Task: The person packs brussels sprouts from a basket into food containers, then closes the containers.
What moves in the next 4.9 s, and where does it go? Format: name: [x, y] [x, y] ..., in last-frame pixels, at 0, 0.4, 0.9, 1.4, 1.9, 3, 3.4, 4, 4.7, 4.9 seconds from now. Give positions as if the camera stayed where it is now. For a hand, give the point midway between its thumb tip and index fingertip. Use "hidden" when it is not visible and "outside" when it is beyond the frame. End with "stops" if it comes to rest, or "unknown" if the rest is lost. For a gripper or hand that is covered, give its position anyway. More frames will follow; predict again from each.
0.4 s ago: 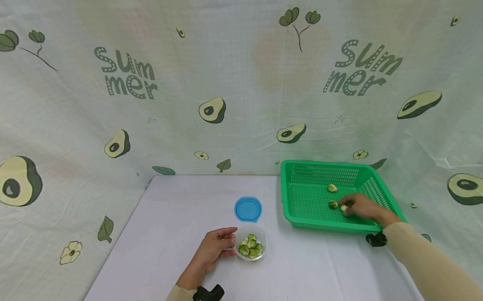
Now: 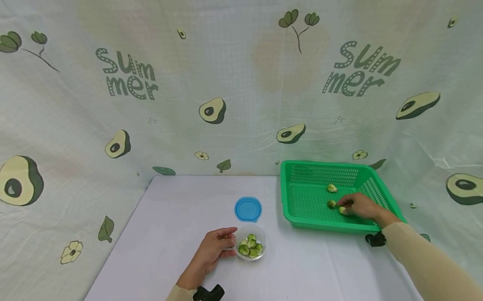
pale green brussels sprout: [343, 210] [346, 204] [347, 195] [342, 192] [341, 188] [332, 187] [326, 188] [314, 191] [297, 198] [290, 203]
right hand: [346, 211] [346, 204] [347, 194] [347, 192] [345, 189] [337, 189] [331, 190] [320, 194] [302, 202] [294, 207]

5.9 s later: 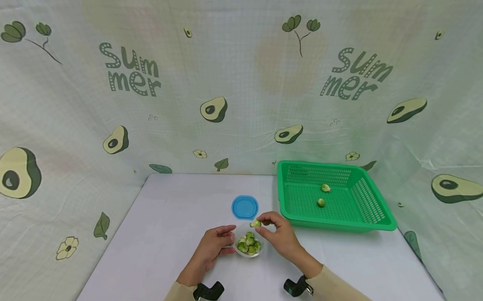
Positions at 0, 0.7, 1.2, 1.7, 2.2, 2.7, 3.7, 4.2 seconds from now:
pale green brussels sprout: [256, 224] [249, 226] [246, 230] stops
right hand: [258, 228] [251, 230] [247, 233] [245, 235] [245, 235] [245, 233] [247, 229] [261, 217]

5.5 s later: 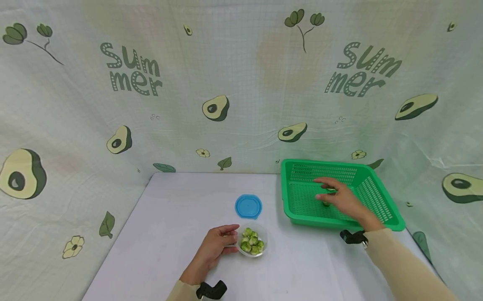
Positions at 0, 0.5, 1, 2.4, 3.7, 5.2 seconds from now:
round green brussels sprout: [326, 203] [326, 203] [326, 201] [325, 195] [313, 189] [303, 189]
right hand: [318, 190] [327, 193] [327, 201] [327, 197] [315, 192] [306, 192]

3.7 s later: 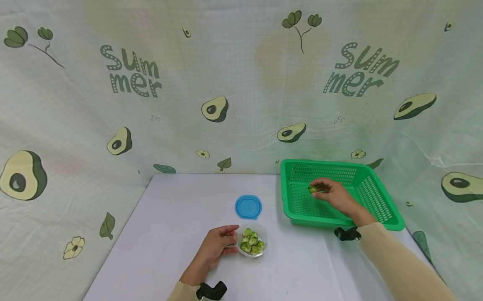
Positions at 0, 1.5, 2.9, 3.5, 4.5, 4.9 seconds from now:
round green brussels sprout: [312, 189] [303, 189] [274, 215] [267, 224] [260, 230] [261, 231]
right hand: [314, 192] [305, 192] [276, 219] [268, 228] [261, 235] [262, 235]

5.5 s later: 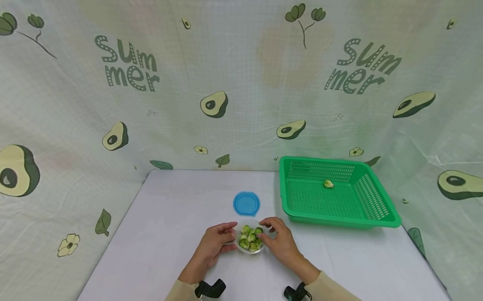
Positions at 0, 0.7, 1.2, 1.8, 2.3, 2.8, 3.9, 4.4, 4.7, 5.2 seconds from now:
right hand: [260, 233] [260, 234] [260, 234] [261, 231] [263, 230] [278, 215] [324, 163] [330, 164] [334, 169] [335, 175]

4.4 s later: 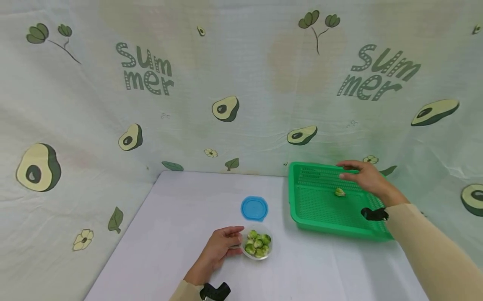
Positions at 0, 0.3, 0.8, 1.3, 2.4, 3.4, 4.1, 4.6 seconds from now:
yellow-green brussels sprout: [340, 192] [340, 192] [340, 192] [340, 192] [338, 193] [325, 190] [317, 185] [314, 182]
right hand: [342, 171] [346, 177] [347, 183] [344, 188] [341, 195] [329, 193] [319, 186] [318, 184]

